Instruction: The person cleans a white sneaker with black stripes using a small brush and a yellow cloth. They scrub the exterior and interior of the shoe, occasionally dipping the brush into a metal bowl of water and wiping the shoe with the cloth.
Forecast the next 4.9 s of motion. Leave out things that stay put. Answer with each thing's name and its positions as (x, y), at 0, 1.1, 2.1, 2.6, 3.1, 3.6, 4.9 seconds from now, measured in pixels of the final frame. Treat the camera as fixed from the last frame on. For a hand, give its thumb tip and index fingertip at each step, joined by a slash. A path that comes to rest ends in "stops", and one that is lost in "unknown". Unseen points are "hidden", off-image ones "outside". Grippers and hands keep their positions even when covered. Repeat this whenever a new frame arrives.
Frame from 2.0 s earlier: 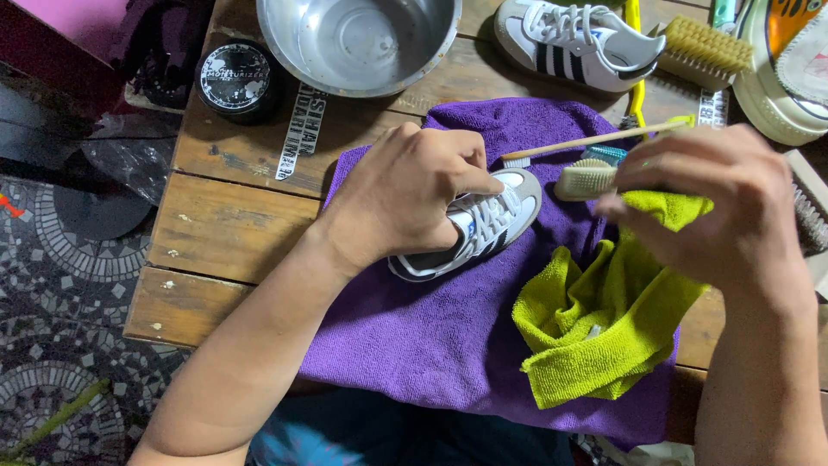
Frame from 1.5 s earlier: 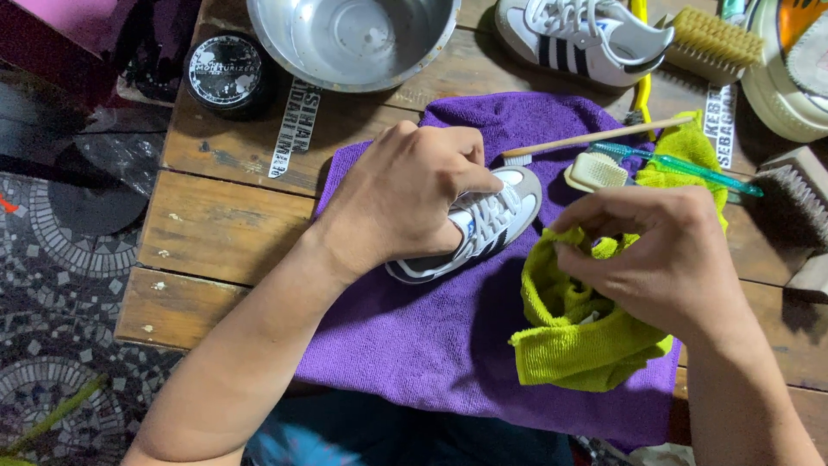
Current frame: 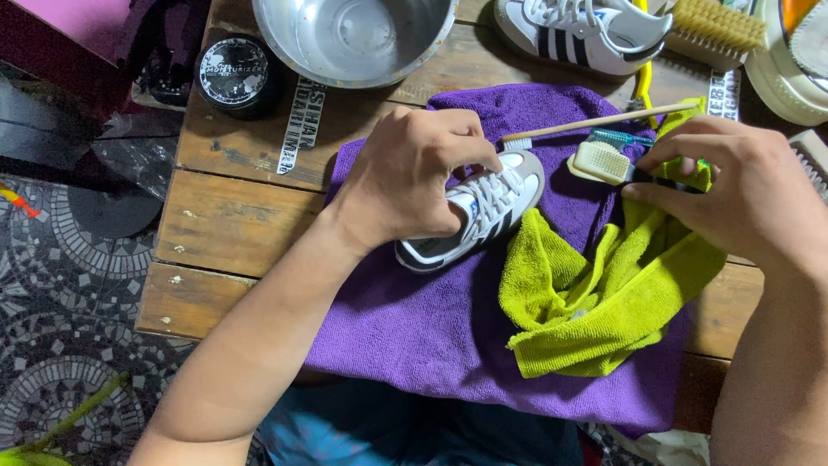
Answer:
small brush with cream head and dark handle: (624, 167) (595, 160) (585, 162) (586, 165) (590, 158) (582, 167) (579, 167)
left hand: (477, 182)/(492, 173) (470, 184)/(516, 171) (474, 183)/(515, 168) (484, 182)/(506, 169) (482, 180)/(505, 172) stops
right hand: (626, 194)/(643, 173) (580, 161)/(592, 165) (562, 163)/(581, 161) (556, 172)/(591, 169) (562, 161)/(607, 166) (556, 173)/(587, 174) (552, 175)/(590, 173)

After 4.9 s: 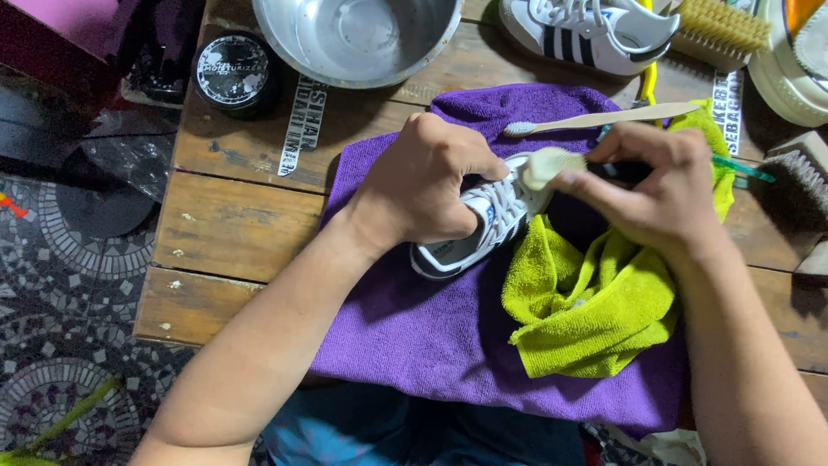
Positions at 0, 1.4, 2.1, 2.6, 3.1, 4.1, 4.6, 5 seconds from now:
small brush with cream head and dark handle: (585, 168) (567, 153) (559, 154) (564, 158) (590, 162) (579, 162) (592, 143) (587, 153)
left hand: (479, 184)/(507, 177) (470, 184)/(471, 190) (464, 187)/(468, 200) (461, 184)/(474, 200) (467, 182)/(480, 201) (485, 177)/(471, 181) (476, 176)/(474, 181) (484, 180)/(475, 181)
right hand: (558, 176)/(595, 174) (529, 161)/(582, 152) (522, 156)/(578, 156) (530, 163)/(582, 158) (560, 168)/(605, 153) (553, 168)/(590, 169) (558, 153)/(607, 144) (563, 155)/(595, 159)

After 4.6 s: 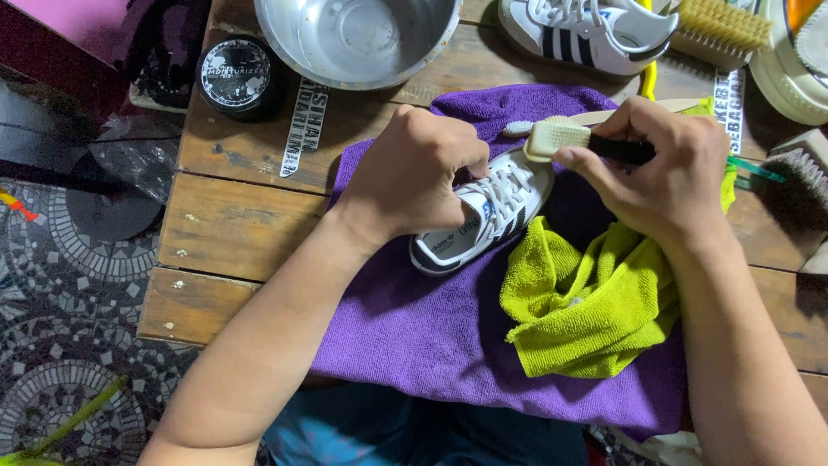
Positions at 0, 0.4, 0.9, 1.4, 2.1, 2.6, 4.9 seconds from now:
white sneaker with black stripes: (484, 212) (483, 211) (482, 211) (474, 209) (465, 190) (464, 191) (469, 200)
small brush with cream head and dark handle: (591, 144) (586, 153) (603, 157) (608, 157) (605, 168) (605, 150) (622, 204)
left hand: (474, 177)/(472, 182) (482, 180)/(473, 181) (476, 170)/(471, 175) (471, 170)/(475, 169) (454, 154)/(469, 152) (443, 162)/(465, 157) (447, 171)/(475, 155)
right hand: (557, 153)/(606, 145) (563, 155)/(595, 160) (593, 152)/(622, 165) (603, 150)/(614, 153) (587, 164)/(608, 157) (587, 150)/(603, 156) outside

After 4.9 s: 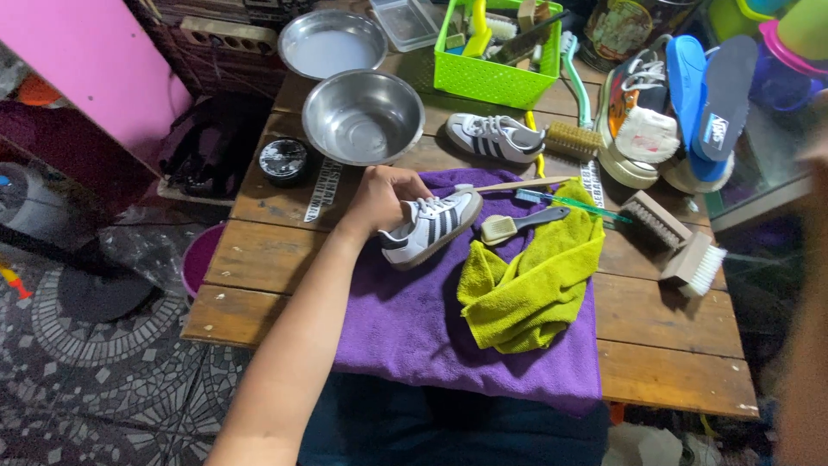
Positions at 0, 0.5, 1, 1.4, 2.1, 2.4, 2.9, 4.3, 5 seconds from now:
small brush with cream head and dark handle: (521, 223) (515, 224) (523, 217) (512, 202) (494, 215) (498, 215) (509, 191) (501, 214) (506, 231)
left hand: (417, 209)/(433, 197) (414, 210)/(436, 199) (425, 221)/(438, 201) (423, 218)/(441, 199) (425, 220)/(443, 202) (426, 219)/(442, 202) (427, 220)/(442, 203) (428, 219)/(445, 204) (410, 218)/(447, 210)
right hand: (721, 136)/(750, 118) (514, 206)/(513, 195) (525, 215)/(525, 215) (503, 192)/(508, 213) (475, 209)/(491, 218) (478, 206)/(494, 218) (491, 195)/(512, 202) (481, 207)/(502, 213) (484, 249)/(506, 231)

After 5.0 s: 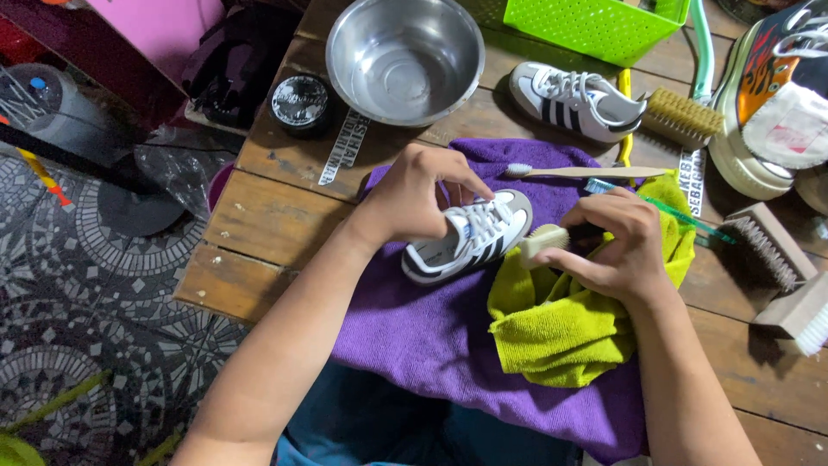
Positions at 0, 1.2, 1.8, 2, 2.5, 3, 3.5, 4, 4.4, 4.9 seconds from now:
white sneaker with black stripes: (470, 237) (474, 241) (477, 235) (495, 220) (520, 222) (529, 221) (592, 222) (573, 239) (563, 242) (560, 234)
small brush with cream head and dark handle: (567, 239) (556, 212) (582, 188) (632, 229) stops
left hand: (445, 203)/(494, 202) (454, 209)/(493, 202) (466, 213)/(495, 196) (492, 213)/(502, 178) (497, 197)/(502, 192) (493, 182)/(492, 187) (497, 176)/(493, 169) (544, 253)/(535, 198) (532, 228)/(534, 212) (514, 196)/(524, 186)
right hand: (534, 258)/(567, 237) (539, 211)/(560, 201) (571, 192)/(590, 181) (582, 202)/(594, 173) (552, 217)/(546, 172) (562, 218)/(552, 166) (628, 175)/(584, 176) (592, 169)/(528, 201) (574, 184)/(539, 245) (566, 184)/(527, 227)

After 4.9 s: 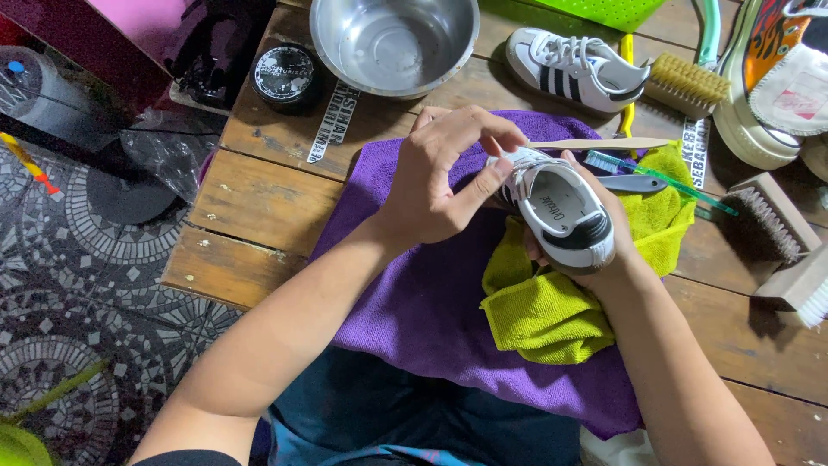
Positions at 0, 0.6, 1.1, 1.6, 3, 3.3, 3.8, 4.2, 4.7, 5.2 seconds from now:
white sneaker with black stripes: (559, 207) (562, 222) (563, 221) (564, 192) (464, 167) (472, 169) (500, 177) (516, 174) (481, 170) (489, 180)
wooden toothbrush: (590, 144) (590, 144) (590, 144) (590, 144) (660, 122) (557, 188) (612, 172) (624, 168) (560, 192) (582, 198)
left hand: (511, 164)/(520, 153) (526, 239)/(550, 161) (535, 218)/(549, 162) (514, 181)/(539, 165) (400, 83)/(483, 139) (401, 80)/(459, 140) (478, 99)/(506, 148) (490, 104)/(533, 142) (471, 102)/(464, 120) (485, 115)/(482, 119)
right hand: (565, 154)/(525, 201) (554, 167)/(520, 217) (547, 191)/(509, 216) (540, 209)/(497, 206) (694, 135)/(689, 135) (591, 187)/(604, 192) (618, 167)/(625, 183) (611, 167)/(678, 172) (562, 208)/(556, 188) (582, 193)/(579, 188)

